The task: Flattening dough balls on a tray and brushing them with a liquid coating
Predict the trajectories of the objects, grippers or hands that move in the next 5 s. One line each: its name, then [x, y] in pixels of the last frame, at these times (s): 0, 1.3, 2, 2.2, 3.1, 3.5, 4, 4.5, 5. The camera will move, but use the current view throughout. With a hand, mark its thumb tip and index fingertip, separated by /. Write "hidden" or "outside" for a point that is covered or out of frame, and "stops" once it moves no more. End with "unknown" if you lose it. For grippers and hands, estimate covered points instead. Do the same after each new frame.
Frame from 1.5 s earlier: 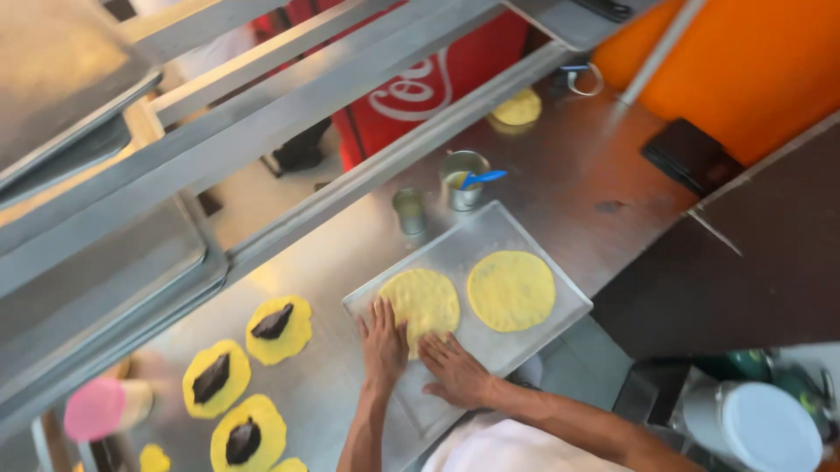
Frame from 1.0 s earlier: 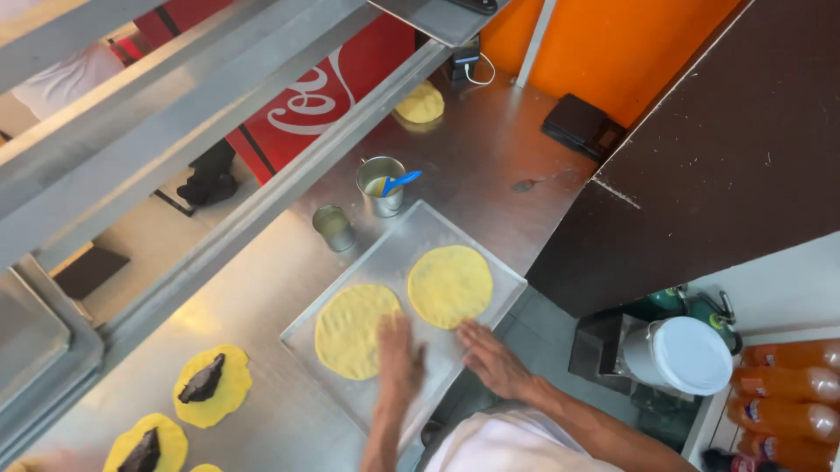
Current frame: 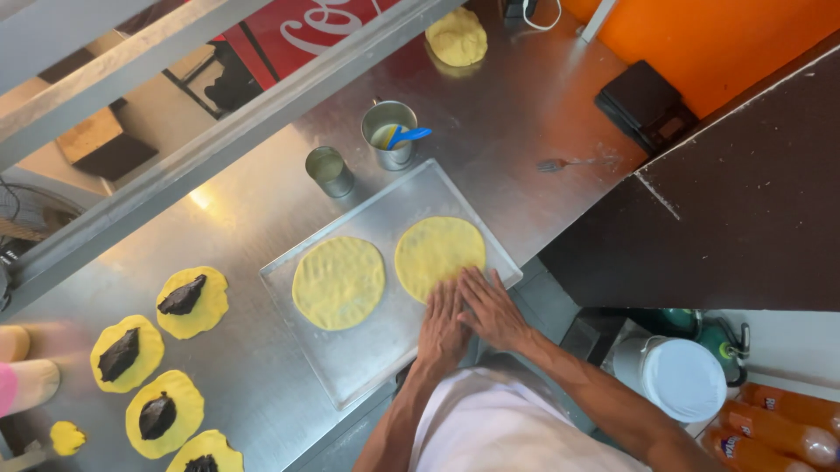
metal fork: [572, 164] [573, 163] [578, 177] [541, 203] [381, 249] [543, 174] [551, 180] stops
blue-handled pastry brush: [404, 136] [404, 136] [404, 136] [404, 136] [404, 136] [404, 136] [404, 136] [404, 136] [381, 117]
left hand: [474, 329]/[459, 288] [471, 233]/[461, 209] [446, 235]/[428, 212] [440, 262]/[421, 234] [319, 397]/[307, 377] [410, 312]/[375, 292] [404, 298]/[364, 283] [390, 293]/[355, 277] [422, 284]/[401, 272]
right hand: [455, 316]/[457, 281] [582, 167]/[585, 149] [602, 205]/[591, 187] [564, 224]/[551, 203] [402, 260]/[378, 254] [562, 190]/[552, 177] [501, 168]/[497, 153] [433, 151]/[448, 113] [382, 128]/[388, 120]

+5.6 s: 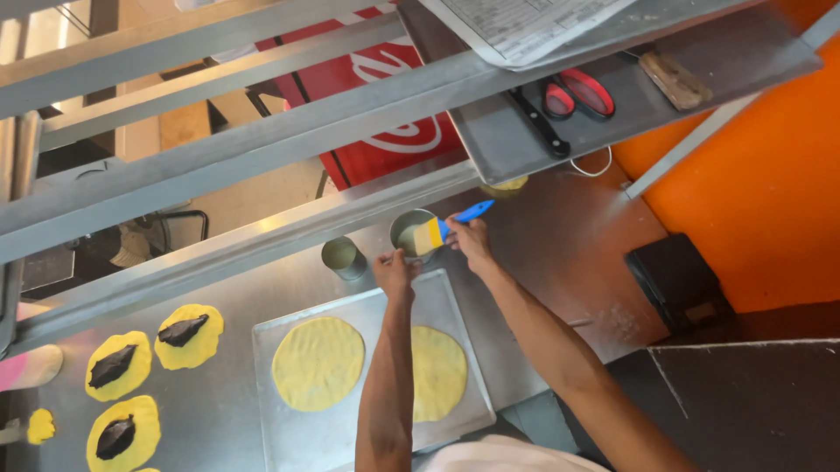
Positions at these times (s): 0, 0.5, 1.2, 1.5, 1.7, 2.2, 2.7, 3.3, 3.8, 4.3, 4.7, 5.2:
blue-handled pastry brush: [449, 227] [470, 244] [479, 347] [351, 372] [501, 354] [476, 400] [444, 396] [412, 322] [458, 412] [471, 346] [417, 230] [377, 315]
left hand: [400, 250]/[392, 254] [401, 253]/[394, 252] outside outside outside outside outside outside outside outside outside/[308, 461] outside
right hand: [448, 219]/[450, 218] [471, 237]/[472, 235] [479, 339]/[478, 345] [348, 381]/[345, 374] [502, 346]/[508, 350] [465, 399]/[475, 397] [443, 396]/[442, 389] [404, 323]/[412, 330] [456, 417]/[443, 406] [470, 340]/[473, 337] [409, 233]/[420, 229] [375, 311]/[382, 307]

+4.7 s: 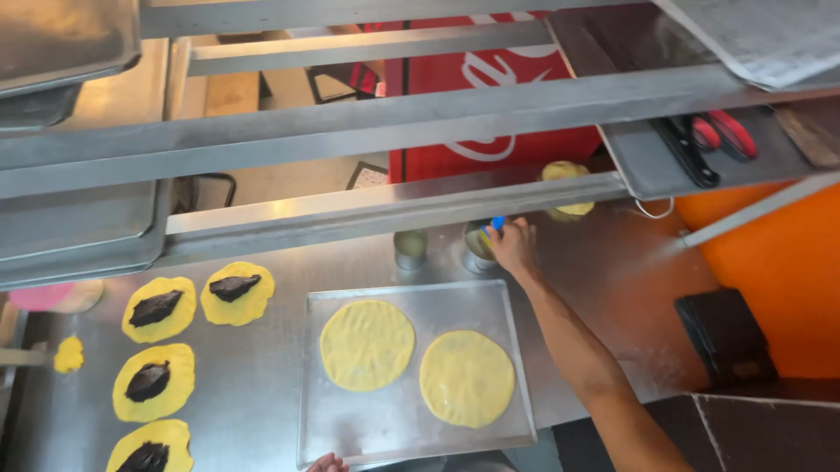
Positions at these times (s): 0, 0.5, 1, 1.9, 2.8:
blue-handled pastry brush: [495, 228] [442, 302] [321, 353] [370, 324] [315, 372]
left hand: [330, 452]/[329, 438] [241, 454]/[247, 442] outside outside outside
right hand: [487, 229]/[497, 228] [442, 297]/[448, 296] [334, 364]/[324, 351] [370, 323]/[373, 314] [320, 352]/[316, 352]

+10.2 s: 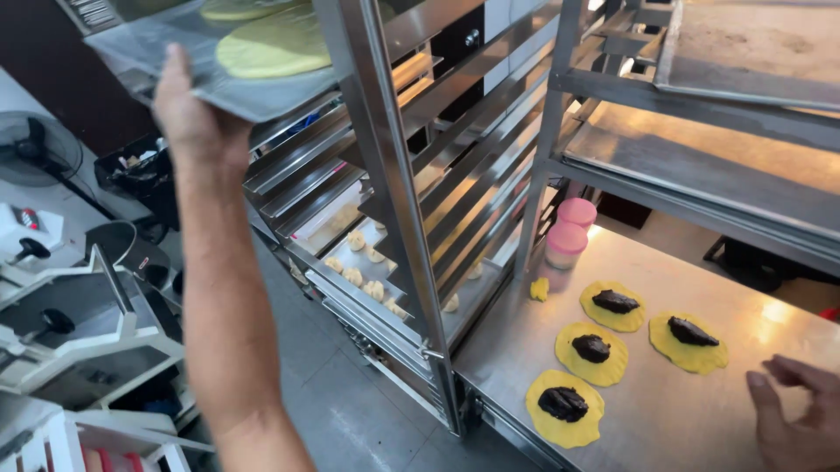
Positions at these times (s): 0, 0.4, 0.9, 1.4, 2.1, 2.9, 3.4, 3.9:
metal tray with two dough discs: [243, 52] [287, 37] hidden hidden hidden hidden hidden hidden
empty metal baking tray: [715, 157] [757, 178] [697, 180] [757, 385] outside outside stops
left hand: [169, 53]/[202, 39] [222, 38]/[252, 23] [534, 423]/[546, 410] [550, 363]/[572, 348] outside/[697, 467] unknown
right hand: [755, 366]/[782, 352] [785, 259]/[822, 226] [805, 251]/[802, 240] outside outside outside outside [698, 425]/[708, 415]

